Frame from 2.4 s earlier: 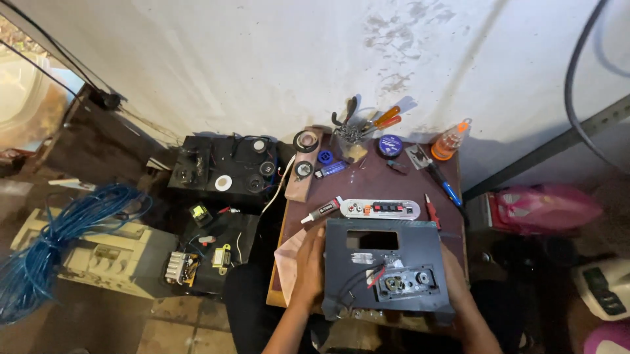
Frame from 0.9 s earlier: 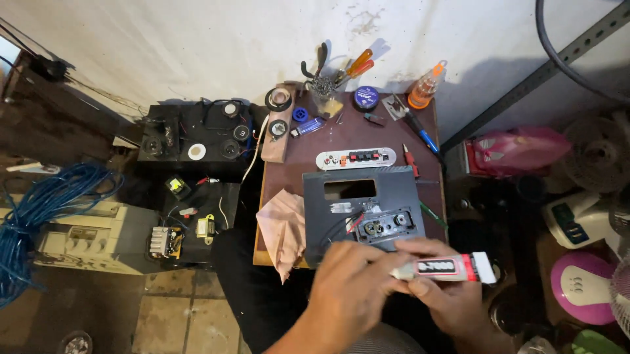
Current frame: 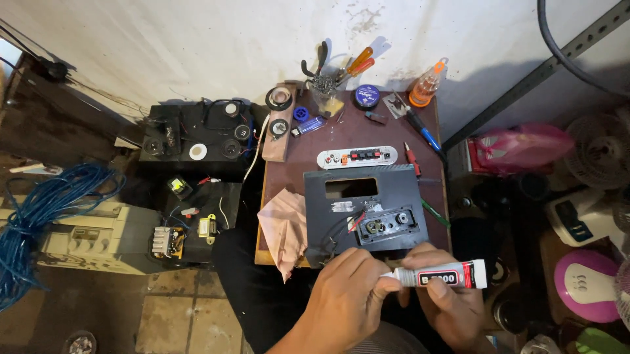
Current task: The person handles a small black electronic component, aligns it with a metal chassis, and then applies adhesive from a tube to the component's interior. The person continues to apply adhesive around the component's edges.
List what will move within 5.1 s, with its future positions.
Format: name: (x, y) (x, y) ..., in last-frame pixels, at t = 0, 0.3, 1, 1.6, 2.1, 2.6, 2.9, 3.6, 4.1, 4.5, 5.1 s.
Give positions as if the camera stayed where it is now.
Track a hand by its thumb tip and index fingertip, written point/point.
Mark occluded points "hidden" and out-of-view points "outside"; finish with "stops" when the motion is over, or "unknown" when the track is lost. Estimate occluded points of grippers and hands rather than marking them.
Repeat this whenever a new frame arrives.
white and red B-7000 glue tube: (441, 276) (432, 272) (467, 223) (463, 217) (462, 220) (460, 220) (460, 221) (457, 217) (459, 218) (471, 215) (442, 206)
small white glue cap: (388, 276) hidden hidden (290, 176) stops
left hand: (392, 284)/(386, 289) (385, 272)/(380, 285) (272, 178)/(275, 172) (285, 176)/(294, 171) (288, 177)/(288, 178) (285, 189)/(283, 170) (282, 196)/(279, 181) (381, 260)/(373, 209) (373, 247)/(367, 210) (375, 244)/(381, 213) (372, 240)/(381, 211)
right hand: (435, 284)/(407, 265) (432, 283)/(402, 262) (478, 228)/(458, 213) (477, 222)/(459, 210) (473, 224)/(457, 213) (468, 224)/(452, 212) (468, 224)/(449, 213) (460, 220)/(446, 208) (459, 221)/(447, 209) (476, 220)/(460, 207) (445, 208)/(437, 197)

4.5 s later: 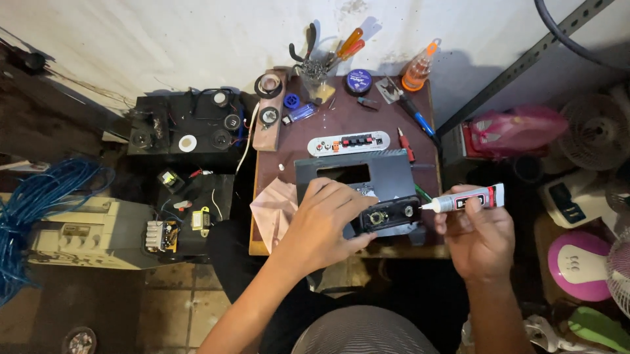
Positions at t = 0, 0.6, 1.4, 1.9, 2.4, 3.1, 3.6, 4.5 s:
white and red B-7000 glue tube: (467, 200) (436, 192) (422, 189) (422, 190) (424, 189) (429, 185) (442, 185) (481, 199)
left hand: (369, 233)/(375, 200) (367, 229)/(374, 199) (366, 229)/(375, 198) (367, 228)/(377, 196) (367, 229)/(376, 197) (367, 229)/(374, 197) (383, 209)/(385, 194) (324, 184)/(329, 187)
right hand: (471, 205)/(455, 192) (440, 194)/(432, 183) (413, 193)/(413, 183) (416, 191)/(414, 182) (419, 190)/(417, 183) (428, 184)/(429, 178) (439, 187)/(439, 179) (480, 199)/(470, 186)

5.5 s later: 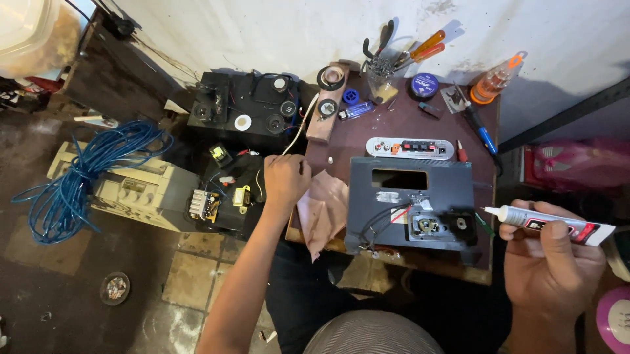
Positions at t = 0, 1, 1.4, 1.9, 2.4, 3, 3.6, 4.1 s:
white and red B-7000 glue tube: (551, 223) (517, 211) (505, 213) (492, 219) (492, 218) (495, 218) (498, 220) (501, 222)
left hand: (298, 163)/(299, 178) (417, 250)/(418, 207) (415, 244)/(420, 211) (418, 245)/(431, 212) (419, 242)/(433, 212) (419, 240)/(433, 212) stops
right hand: (554, 221)/(538, 207) (528, 210)/(507, 199) (508, 216)/(494, 203) (483, 218)/(479, 206) (480, 218)/(478, 207) (484, 217)/(480, 209) (490, 219)/(486, 211) (493, 219)/(488, 211)

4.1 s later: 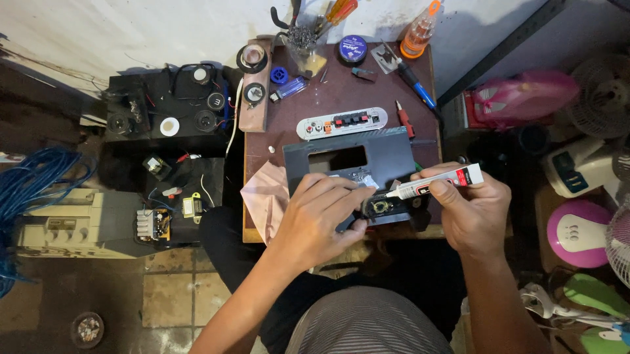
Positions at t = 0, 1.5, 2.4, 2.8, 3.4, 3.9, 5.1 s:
white and red B-7000 glue tube: (439, 183) (449, 181) (459, 179) (464, 179) (472, 177) (477, 176) (479, 178)
right hand: (430, 182)/(426, 174) (444, 179)/(438, 173) (453, 179)/(447, 172) (459, 179)/(452, 171) (467, 176)/(459, 171) (470, 174)/(465, 168) (475, 176)/(470, 167)

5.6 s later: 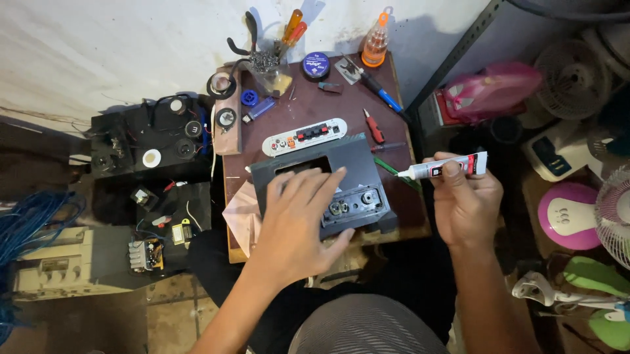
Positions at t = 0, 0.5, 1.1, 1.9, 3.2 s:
white and red B-7000 glue tube: (446, 168) (442, 166) (442, 180) (415, 199) (419, 204)
left hand: (349, 232)/(344, 172) (350, 232)/(357, 179) (347, 212)/(316, 174) (347, 210)/(332, 185) (345, 211)/(332, 186)
right hand: (444, 165)/(441, 157) (443, 164)/(436, 156) (439, 180)/(436, 167) (404, 196)/(403, 188) (406, 198)/(410, 193)

